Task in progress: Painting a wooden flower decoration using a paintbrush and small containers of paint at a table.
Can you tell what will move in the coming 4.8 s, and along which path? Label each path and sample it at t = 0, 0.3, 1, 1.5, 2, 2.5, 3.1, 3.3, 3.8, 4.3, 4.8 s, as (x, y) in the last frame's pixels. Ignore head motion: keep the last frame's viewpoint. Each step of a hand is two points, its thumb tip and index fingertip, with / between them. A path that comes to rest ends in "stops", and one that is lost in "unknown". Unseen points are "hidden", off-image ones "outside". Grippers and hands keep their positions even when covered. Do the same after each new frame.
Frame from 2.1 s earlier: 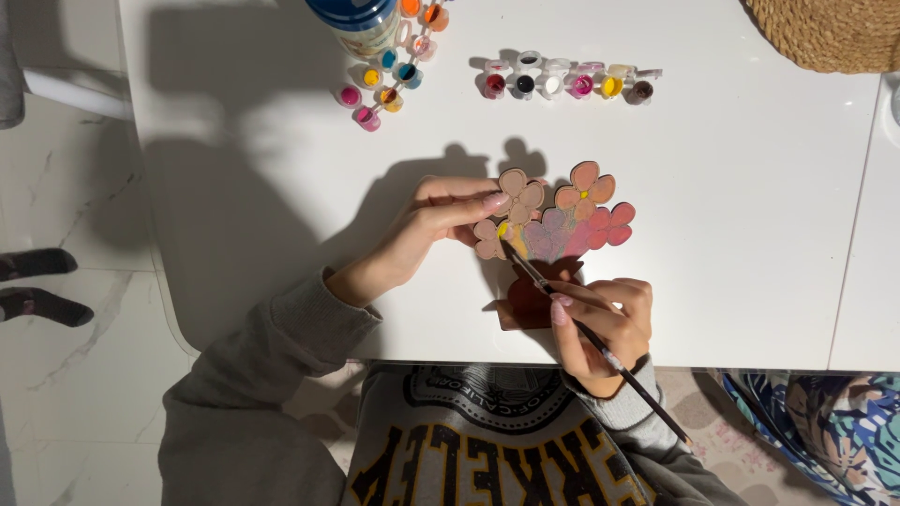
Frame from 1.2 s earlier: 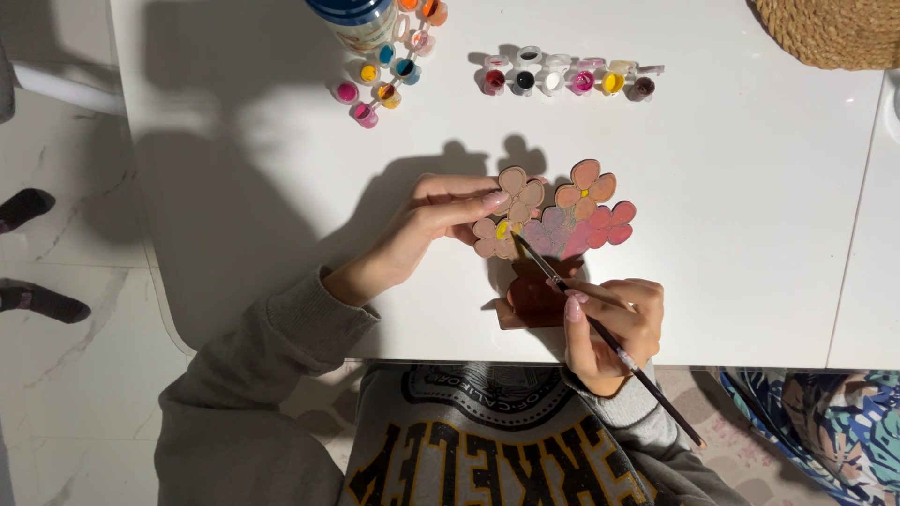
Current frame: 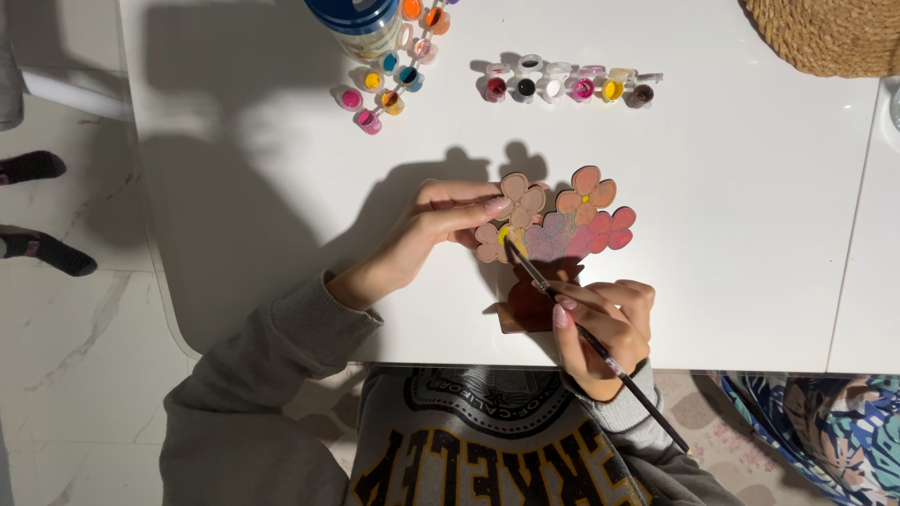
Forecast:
right hand: (556, 306)/(573, 313) (560, 305)/(578, 316) (553, 296)/(568, 302) (550, 296)/(568, 301) (558, 293)/(576, 302) (594, 346)/(581, 319) (575, 318)/(564, 307) stops

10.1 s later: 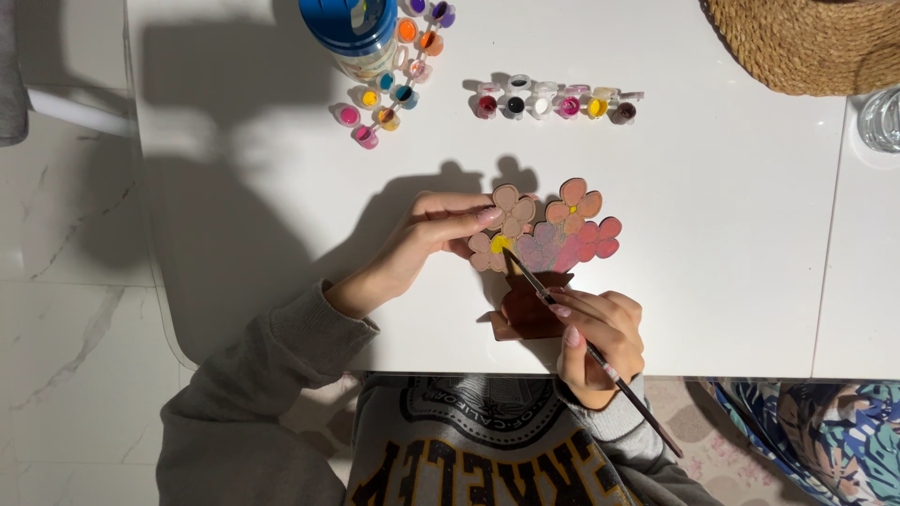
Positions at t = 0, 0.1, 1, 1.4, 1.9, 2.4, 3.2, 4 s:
dark thin paintbrush: (592, 351) (589, 349) (597, 350) (597, 352) (783, 232) (689, 175) (667, 161) (682, 149)
wooden flower vase decoration: (540, 260) (539, 260) (539, 260) (542, 260) (549, 242) stops
left hand: (495, 214)/(511, 207) (494, 214)/(511, 207) (493, 216)/(510, 206) (495, 214)/(512, 205) (497, 187)/(517, 196) (494, 171)/(508, 199) stops
right hand: (571, 326)/(560, 319) (566, 321)/(557, 317) (577, 321)/(565, 314) (575, 325)/(564, 318) (785, 213)/(771, 211) (655, 153)/(665, 160) (635, 138)/(640, 136) (651, 130)/(657, 132)

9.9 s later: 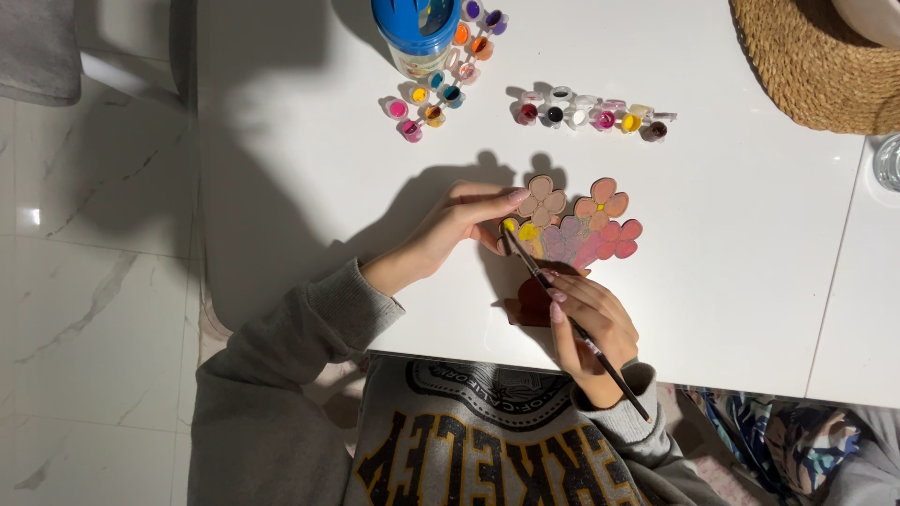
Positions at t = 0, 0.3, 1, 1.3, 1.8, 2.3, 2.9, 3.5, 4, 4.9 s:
dark thin paintbrush: (575, 322) (573, 323) (575, 319) (576, 319) (578, 322) (584, 325) (605, 332) (603, 308) stops
right hand: (555, 297)/(555, 297) (550, 297)/(554, 294) (555, 292)/(558, 290) (551, 293)/(554, 290) (556, 296)/(559, 293) (563, 301)/(567, 301) (579, 308)/(585, 307) (566, 282)/(591, 291) (559, 282)/(577, 293) (559, 283)/(580, 293)

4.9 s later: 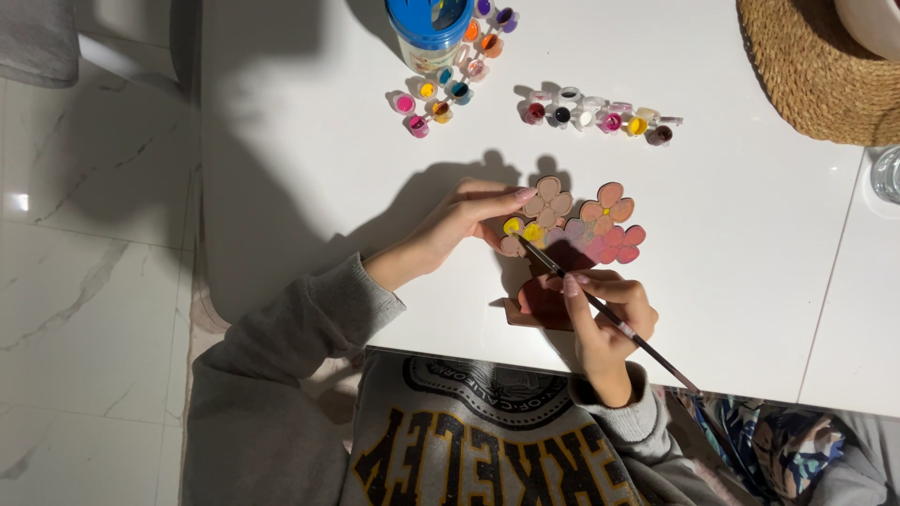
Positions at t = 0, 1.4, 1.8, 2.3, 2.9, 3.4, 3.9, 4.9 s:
right hand: (564, 280)/(584, 291) (580, 293)/(597, 308) (576, 291)/(595, 305) (574, 290)/(592, 305) (570, 283)/(588, 296) (564, 281)/(583, 290) (565, 282)/(582, 292) (559, 277)/(576, 284)

